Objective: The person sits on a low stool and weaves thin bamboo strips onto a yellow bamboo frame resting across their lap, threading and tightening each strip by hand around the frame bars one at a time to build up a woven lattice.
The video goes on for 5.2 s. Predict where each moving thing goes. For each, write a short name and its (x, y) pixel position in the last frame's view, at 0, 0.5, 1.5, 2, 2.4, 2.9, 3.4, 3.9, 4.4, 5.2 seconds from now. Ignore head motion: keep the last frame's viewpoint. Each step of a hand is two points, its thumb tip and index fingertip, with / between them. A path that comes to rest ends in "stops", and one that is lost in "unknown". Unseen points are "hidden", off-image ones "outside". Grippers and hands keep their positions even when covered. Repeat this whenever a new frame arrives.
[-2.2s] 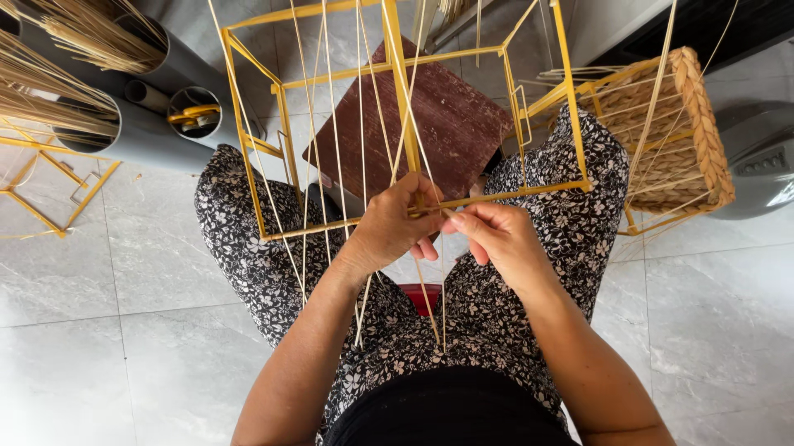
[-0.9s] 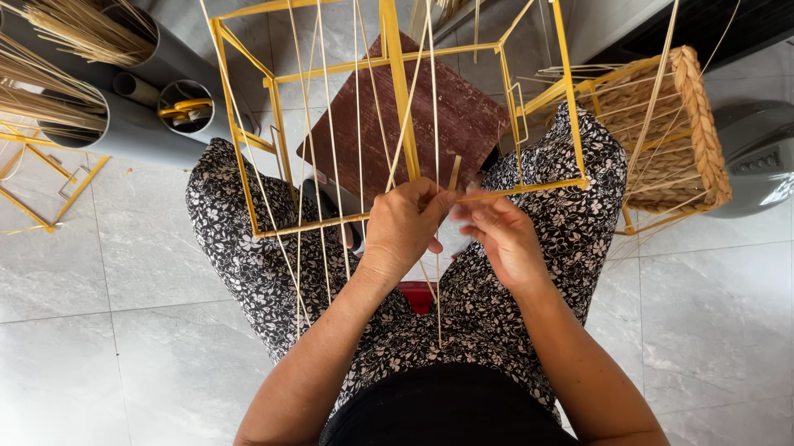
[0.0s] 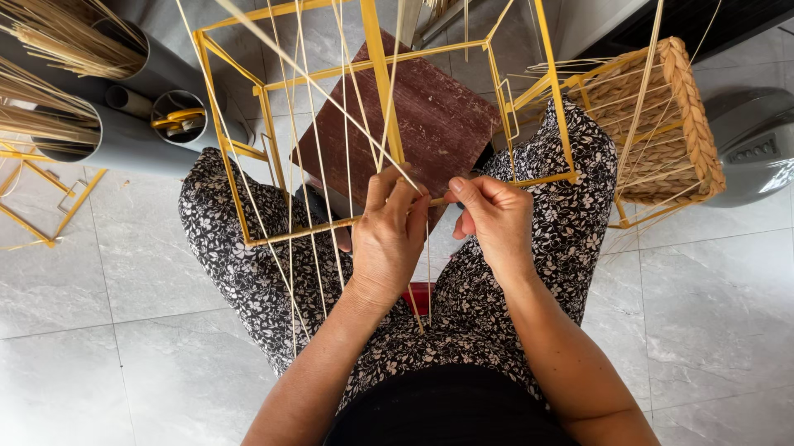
thin bamboo strip: (360, 130) (434, 118) (430, 118) (429, 121) (431, 116) (428, 120) (428, 117) (434, 119) (432, 122) (435, 132)
thin bamboo strip: hidden hidden (754, 111) (701, 115) outside outside outside (725, 174) (443, 140) (446, 165)
left hand: (424, 196)/(416, 193) (445, 195)/(445, 198) (446, 195)/(443, 199) (446, 198)/(444, 200) (448, 198)/(446, 203) (447, 199)/(444, 202) (446, 198)/(443, 202) (449, 194)/(445, 198) (443, 193)/(437, 194) (439, 190)/(439, 195)
right hand: (457, 183)/(449, 199) (606, 163)/(591, 162) (712, 185)/(714, 184) (647, 194)/(649, 193) (749, 209)/(750, 202) unknown

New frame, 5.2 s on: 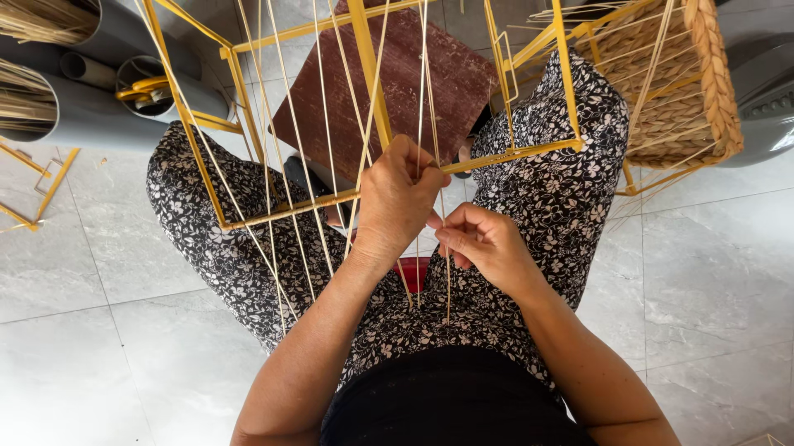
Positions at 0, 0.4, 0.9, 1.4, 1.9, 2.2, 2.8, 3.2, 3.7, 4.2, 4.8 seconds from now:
yellow rectangular frame: (370, 72) (372, 62) (371, 53) (367, 54) (366, 54) (363, 54) (355, 31) (341, 16) (361, 16) (379, 20) (376, 18)
thin bamboo strip: (422, 99) (422, 89) (423, 79) (422, 83) (420, 83) (427, 83) hidden hidden hidden hidden hidden
thin bamboo strip: (435, 136) (437, 122) (445, 101) (451, 104) (449, 111) (445, 104) outside outside outside (541, 25) outside
left hand: (428, 165)/(428, 171) (433, 163)/(423, 158) (437, 154)/(428, 156) (434, 158)/(427, 152) (435, 161)/(445, 157) (438, 162)/(442, 168) (433, 145)/(430, 142) (421, 120)/(417, 128) (417, 105)/(419, 108) (433, 103)/(430, 109) (428, 101)/(430, 108)
right hand: (443, 234)/(443, 240) (454, 173)/(438, 152) (453, 134)/(435, 126) (446, 147)/(438, 129) (437, 171)/(430, 156) (459, 182)/(448, 183) (467, 150)/(451, 163) outside outside outside outside

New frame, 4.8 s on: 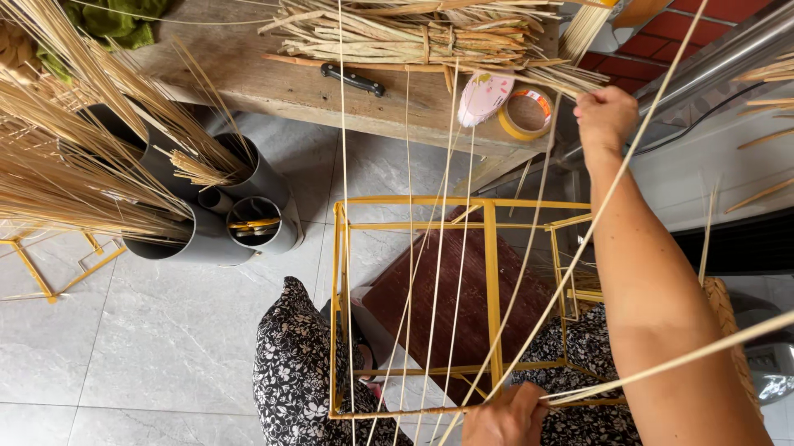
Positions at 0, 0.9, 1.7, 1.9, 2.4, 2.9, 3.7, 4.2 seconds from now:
yellow rectangular frame: (491, 304) (522, 382) (545, 389) stops
thin bamboo strip: (670, 364) (601, 379) (605, 426) (601, 424) (596, 428) (594, 430) (599, 433) (597, 436)
flat tan binding strip: (589, 94) outside outside outside outside outside outside outside
left hand: (532, 397)/(534, 406) outside outside outside outside outside outside outside
right hand: (577, 70)/(577, 79) outside outside outside outside outside outside outside

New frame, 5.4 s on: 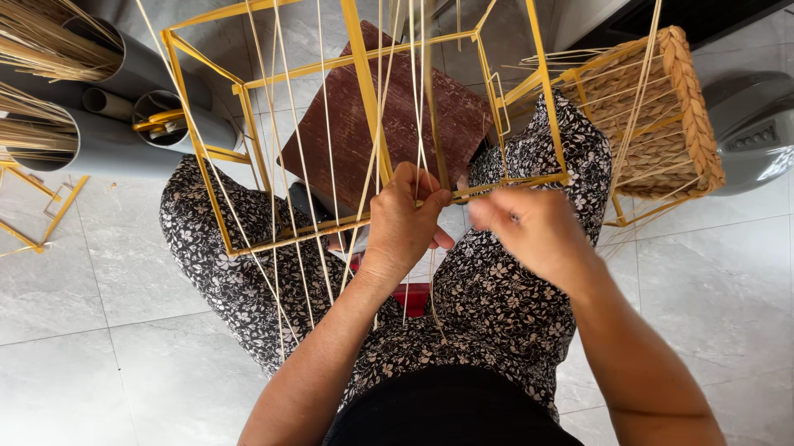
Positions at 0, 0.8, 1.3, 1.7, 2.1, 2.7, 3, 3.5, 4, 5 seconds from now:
thin bamboo strip: (421, 130) (431, 134) (441, 132) (450, 138) (432, 144) hidden hidden hidden hidden hidden
flat tan binding strip: (432, 105) (456, 235) (435, 94) (430, 107) (477, 236) (499, 198) (444, 96) (446, 86) (443, 86) (437, 92)
thin bamboo strip: hidden hidden hidden hidden hidden hidden hidden (653, 81) (665, 95) (715, 101)
left hand: (448, 193)/(433, 194) (442, 192)/(442, 208) (452, 191)/(445, 202) (452, 194)/(444, 214) (424, 197)/(429, 185) (456, 201)/(455, 199) (459, 189)/(454, 201) (459, 192)/(456, 203) (459, 193)/(455, 204) (460, 189)/(453, 197)
right hand: (479, 206)/(481, 206) (462, 234)/(454, 239) (530, 161)/(514, 193) (445, 197)/(434, 183) (486, 242)/(477, 259) (480, 112)/(454, 123) (692, 107)/(685, 101) (642, 146)/(640, 152) (659, 162)/(659, 159) outside

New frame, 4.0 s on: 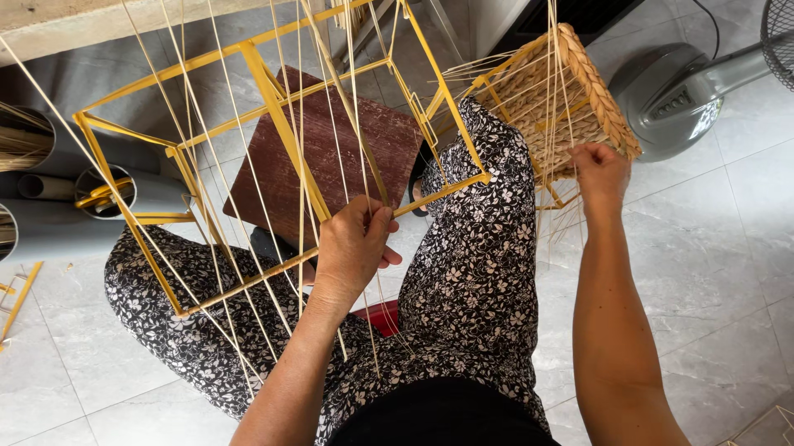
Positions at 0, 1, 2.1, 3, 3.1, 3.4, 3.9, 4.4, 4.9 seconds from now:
flat tan binding strip: (351, 118) (346, 124) (342, 142) (420, 229) (431, 236) (375, 129) (375, 123) (457, 207) (394, 121)
thin bamboo strip: (563, 87) (584, 89) (388, 191) (370, 183) (350, 184) (349, 177) (366, 168) (376, 162) (375, 156)
left hand: (388, 211)/(388, 221) (388, 206)/(384, 215) (383, 208)/(374, 207) (386, 206)/(391, 213) (385, 216)/(383, 208) (398, 210)/(384, 212) (392, 209)/(393, 209) (397, 212)/(387, 186) (408, 202)/(410, 208)
right hand: (573, 146)/(573, 144) (684, 51)/(672, 57) (430, 221)/(422, 226) (427, 229)/(424, 237) (438, 235)/(433, 243) (447, 186)/(431, 204) (426, 219)/(422, 222) (428, 164)/(412, 174) (559, 118)/(550, 116)

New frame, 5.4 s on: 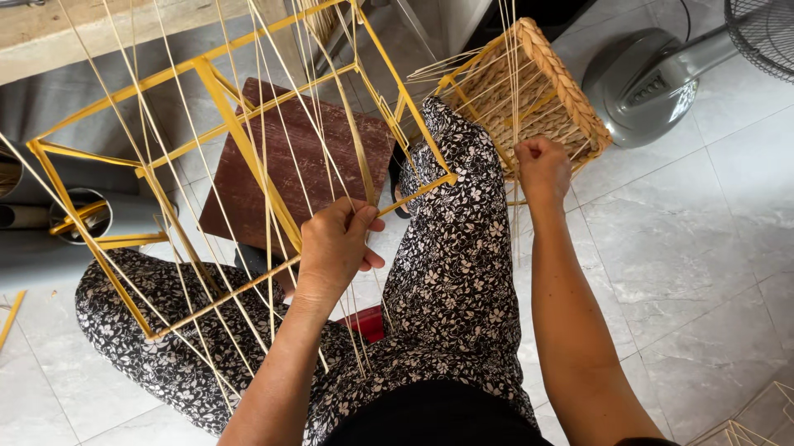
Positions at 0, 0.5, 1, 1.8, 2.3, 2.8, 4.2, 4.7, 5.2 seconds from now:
flat tan binding strip: (352, 124) (348, 120) (345, 121) (331, 138) (340, 146) (328, 178) (413, 228) (365, 149) (403, 217)
thin bamboo strip: (515, 87) (550, 89) (569, 146) (368, 179) (367, 194) (371, 186) (361, 184) (350, 173) (359, 177)
left hand: (373, 209)/(376, 215) (371, 210)/(371, 214) (368, 205)/(367, 209) (362, 205)/(362, 208) (361, 206)/(356, 203) (363, 205)/(373, 203) stops
right hand: (517, 142)/(524, 144) (572, 152)/(570, 143) (687, 106)/(677, 117) (360, 132)/(357, 134) (395, 150)/(387, 152) (371, 212)/(361, 184) (404, 222)/(398, 228) (402, 212)/(392, 172) (410, 222)/(407, 230)

